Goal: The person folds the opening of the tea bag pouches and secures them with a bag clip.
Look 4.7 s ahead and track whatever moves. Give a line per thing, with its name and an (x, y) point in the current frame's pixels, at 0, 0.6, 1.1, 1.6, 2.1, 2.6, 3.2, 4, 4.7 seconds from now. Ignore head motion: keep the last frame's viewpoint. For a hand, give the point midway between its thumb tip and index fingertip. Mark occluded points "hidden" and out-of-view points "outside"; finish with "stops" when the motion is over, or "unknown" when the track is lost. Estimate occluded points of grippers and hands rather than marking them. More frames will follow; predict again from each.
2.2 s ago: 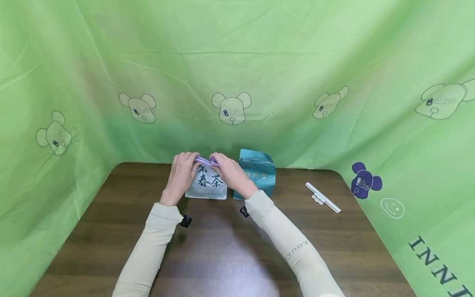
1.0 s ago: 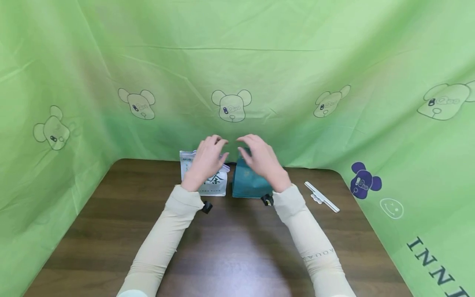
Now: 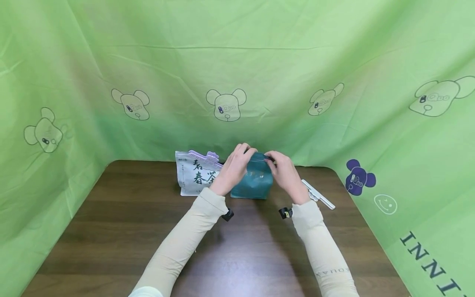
teal tea pouch: (252, 176) (246, 187) (227, 194) (227, 194) (230, 197) stops
left hand: (262, 156) (255, 164) (236, 172) (238, 172) (252, 180) (253, 178) (251, 177) stops
right hand: (277, 158) (270, 166) (250, 174) (255, 182) stops

